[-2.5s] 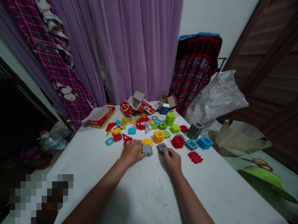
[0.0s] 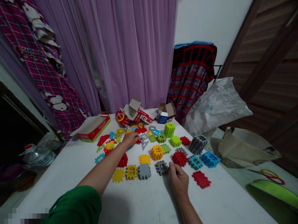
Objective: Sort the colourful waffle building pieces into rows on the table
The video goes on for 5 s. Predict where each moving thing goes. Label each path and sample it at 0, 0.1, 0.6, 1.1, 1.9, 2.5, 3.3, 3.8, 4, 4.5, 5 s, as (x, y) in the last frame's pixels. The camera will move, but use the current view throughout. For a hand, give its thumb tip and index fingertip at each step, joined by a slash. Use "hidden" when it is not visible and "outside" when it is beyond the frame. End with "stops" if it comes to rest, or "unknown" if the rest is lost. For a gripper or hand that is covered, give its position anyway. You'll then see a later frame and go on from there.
grey triangle waffle piece: (144, 142) (144, 142) (144, 142) (144, 142) (144, 142) (144, 142) (143, 147) (143, 149) (143, 148) (144, 147) (145, 143)
red triangle waffle piece: hidden hidden hidden hidden (133, 149) (139, 151) hidden hidden hidden hidden (140, 151)
left hand: (137, 137)/(139, 138) (134, 137)/(136, 137) (134, 141)/(139, 143) (135, 142)/(138, 137) (136, 144)/(138, 142) (138, 155)/(140, 146) (139, 153)/(143, 149) (140, 150)/(142, 148) (139, 150)/(142, 147) (141, 149)/(142, 145) (143, 145)/(143, 143)

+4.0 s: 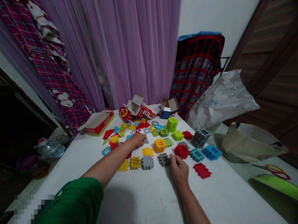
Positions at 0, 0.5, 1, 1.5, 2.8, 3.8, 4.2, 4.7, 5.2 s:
red square waffle piece: hidden hidden hidden hidden hidden (138, 135) (149, 138) stops
red triangle waffle piece: hidden hidden (143, 144) hidden (98, 156) (98, 153) stops
left hand: (143, 143)/(145, 141) (144, 143)/(145, 139) (146, 139)/(146, 137) (144, 138)/(144, 135) (109, 147)/(106, 142) (136, 142)/(135, 141) (145, 135)/(146, 137) (151, 143)/(147, 136) (149, 143)/(147, 137)

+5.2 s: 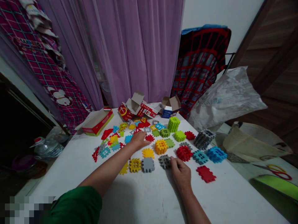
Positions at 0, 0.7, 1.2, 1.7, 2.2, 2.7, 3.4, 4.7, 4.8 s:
red square waffle piece: (149, 138) (151, 137) (150, 137) (156, 149) (180, 175) (211, 173) (205, 169) stops
left hand: (149, 143)/(147, 137) (150, 141)/(148, 136) (149, 141)/(148, 134) (153, 156)/(151, 142) (180, 185)/(175, 166) (186, 187)/(183, 172) (166, 186)/(170, 178) stops
right hand: (171, 157)/(171, 167) (171, 157)/(172, 168) (171, 157)/(171, 167) (175, 161)/(173, 160) (190, 186)/(186, 175) (225, 183)/(219, 175) (214, 176)/(210, 169) (205, 177)/(210, 174) (205, 176)/(209, 173)

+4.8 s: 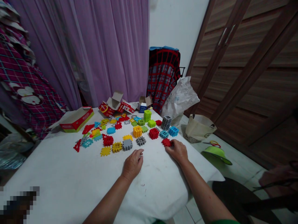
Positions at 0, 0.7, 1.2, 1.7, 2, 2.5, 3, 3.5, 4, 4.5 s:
red square waffle piece: (118, 126) (118, 126) (118, 126) (119, 126) (118, 123) (141, 144) (168, 140) (167, 142) stops
left hand: (140, 157)/(144, 152) (139, 157)/(143, 151) (117, 133)/(119, 131) (119, 129)/(118, 129) (118, 124)/(118, 127) (140, 141)/(137, 146) (135, 147)/(135, 152) (128, 151)/(130, 158) stops
right hand: (167, 147)/(170, 144) (167, 145)/(171, 145) (146, 144)/(147, 148) (147, 145)/(148, 149) (148, 145)/(149, 148) (144, 150)/(144, 143) (169, 145)/(172, 144) stops

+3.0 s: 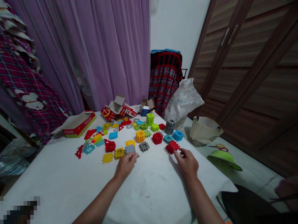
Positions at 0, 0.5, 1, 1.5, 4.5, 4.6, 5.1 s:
red square waffle piece: (128, 122) (128, 122) (128, 122) (128, 122) (127, 126) (126, 125) (131, 136)
left hand: (138, 154)/(138, 158) (131, 158)/(133, 164) (131, 158)/(133, 164) (131, 158)/(133, 164) (125, 126)/(126, 125) (124, 125)/(125, 124) (125, 139)/(130, 138)
right hand: (174, 150)/(177, 149) (174, 152)/(177, 151) (174, 152)/(176, 151) (173, 152)/(177, 151) (149, 150)/(146, 153) (150, 150)/(147, 151) (147, 147)/(146, 144)

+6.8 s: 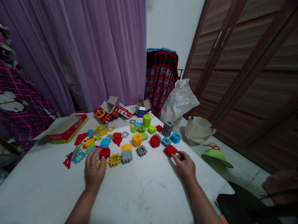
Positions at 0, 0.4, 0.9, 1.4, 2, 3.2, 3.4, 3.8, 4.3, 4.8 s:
red square waffle piece: (117, 135) (117, 135) (117, 135) (117, 135) (117, 137) (140, 157) (141, 157) (173, 148) (170, 150) (170, 150)
left hand: (103, 156)/(102, 149) (101, 157)/(100, 149) (101, 157)/(99, 149) (98, 154)/(99, 148) (115, 140)/(117, 137) (131, 155)/(136, 152) (133, 156)/(138, 153) (126, 162)/(130, 155) (118, 164)/(122, 156) (116, 163)/(118, 155)
right hand: (173, 153)/(176, 153) (172, 154)/(175, 154) (172, 155)/(175, 154) (169, 155)/(169, 153) (148, 160)/(146, 162) (145, 164)/(144, 155) (145, 165)/(144, 157) (175, 153)/(178, 152) (172, 154)/(175, 153) (172, 155)/(176, 153)

